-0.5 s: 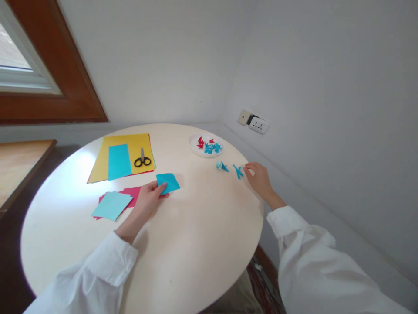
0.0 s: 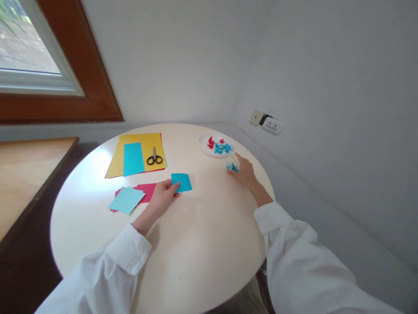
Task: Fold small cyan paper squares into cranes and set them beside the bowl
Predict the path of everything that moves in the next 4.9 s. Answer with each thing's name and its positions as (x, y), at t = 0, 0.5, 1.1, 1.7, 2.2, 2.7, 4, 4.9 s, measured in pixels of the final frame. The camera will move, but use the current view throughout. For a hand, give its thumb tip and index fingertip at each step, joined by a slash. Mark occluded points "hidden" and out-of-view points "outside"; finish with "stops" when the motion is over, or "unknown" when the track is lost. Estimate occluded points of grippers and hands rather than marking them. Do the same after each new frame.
small cyan paper square: (182, 182) (182, 182) (184, 186) (187, 190) (191, 193) stops
cyan paper crane: (234, 167) (217, 165) (206, 164) stops
pale blue paper crane: (229, 167) (215, 162) (199, 160) stops
left hand: (182, 182)/(180, 189) (182, 182)/(181, 189) (184, 187)/(179, 193) (187, 191)/(185, 179) (183, 200)/(187, 199) (186, 208)/(195, 188) (189, 212)/(190, 200) (190, 212)/(190, 202)
right hand: (229, 169)/(236, 154) (219, 167)/(213, 164) (212, 165)/(208, 159) (196, 193)/(192, 196) (199, 195)/(194, 198) (197, 192)/(196, 196) stops

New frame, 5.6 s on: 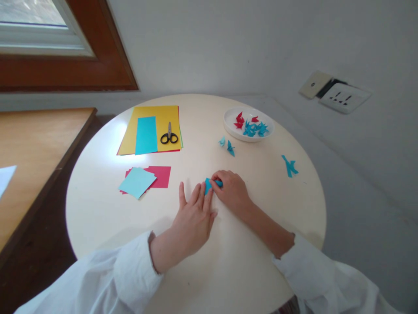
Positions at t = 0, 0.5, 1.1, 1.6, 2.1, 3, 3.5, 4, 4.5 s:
small cyan paper square: (210, 185) (213, 183) (215, 184) (211, 185) (210, 186) (213, 184) (214, 185) (208, 194) (213, 182)
left hand: (215, 209)/(212, 190) (216, 208)/(214, 189) (213, 207)/(213, 190) (208, 205)/(209, 192) (201, 211)/(201, 198) (202, 197)/(202, 191) (205, 193)/(208, 192) (208, 183)/(211, 192) (198, 186)/(207, 180)
right hand: (212, 180)/(212, 182) (211, 180)/(210, 176) (229, 179)/(223, 172) (220, 196)/(211, 194) (215, 199)/(208, 195) (213, 188)/(212, 173) (214, 186)/(212, 177) (216, 191)/(211, 198) (225, 183)/(219, 182)

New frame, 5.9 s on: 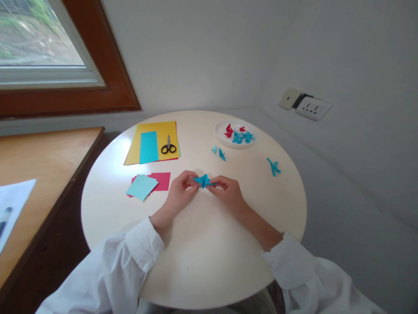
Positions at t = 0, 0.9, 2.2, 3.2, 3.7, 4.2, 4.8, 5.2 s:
left hand: (199, 185)/(197, 179) (202, 188)/(201, 192) (204, 186)/(201, 192) (204, 189)/(201, 194) (204, 185)/(202, 190) (204, 184)/(202, 189) (205, 185)/(201, 191) (207, 189)/(207, 197)

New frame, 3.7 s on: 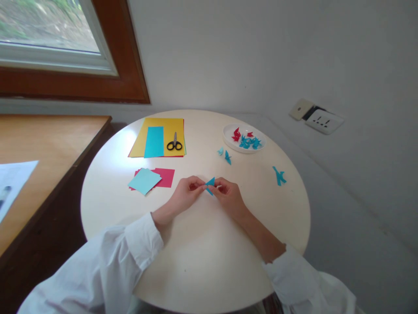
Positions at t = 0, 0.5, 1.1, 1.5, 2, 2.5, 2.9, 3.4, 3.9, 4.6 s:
left hand: (208, 186)/(205, 191) (208, 185)/(206, 190) (209, 186)/(204, 192) (211, 190)/(210, 198) (206, 188)/(207, 194) (209, 189)/(204, 197) (208, 186)/(206, 189) (207, 185)/(208, 184) stops
right hand: (208, 187)/(210, 190) (211, 185)/(214, 190) (211, 184)/(213, 188) (214, 181)/(215, 183) (210, 184)/(211, 186) (212, 184)/(213, 188) (210, 185)/(213, 180) (209, 187)/(210, 181) (209, 188)/(209, 182) (212, 187)/(212, 184)

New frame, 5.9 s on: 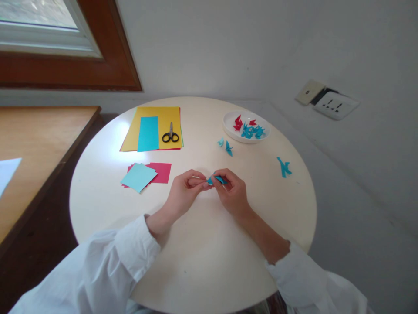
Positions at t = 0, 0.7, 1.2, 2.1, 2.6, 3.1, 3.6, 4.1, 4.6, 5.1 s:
small cyan paper square: (214, 181) (214, 181) (214, 181) (208, 178) (206, 177) (203, 178) (203, 177) (200, 179) stops
left hand: (213, 183)/(204, 181) (214, 183)/(211, 184) (215, 183)/(211, 184) (206, 181)/(205, 185) (205, 180)/(202, 184) (204, 181)/(208, 177) (200, 181)/(205, 179) (204, 179)/(204, 180) stops

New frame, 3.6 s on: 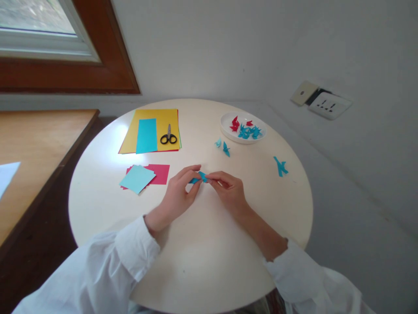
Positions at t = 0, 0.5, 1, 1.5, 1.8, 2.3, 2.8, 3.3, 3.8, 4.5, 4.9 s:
left hand: (199, 182)/(203, 180) (202, 180)/(203, 180) (205, 180)/(203, 181) (205, 180)/(201, 181) (204, 180)/(200, 182) (204, 180)/(199, 182) (203, 180)/(198, 180) stops

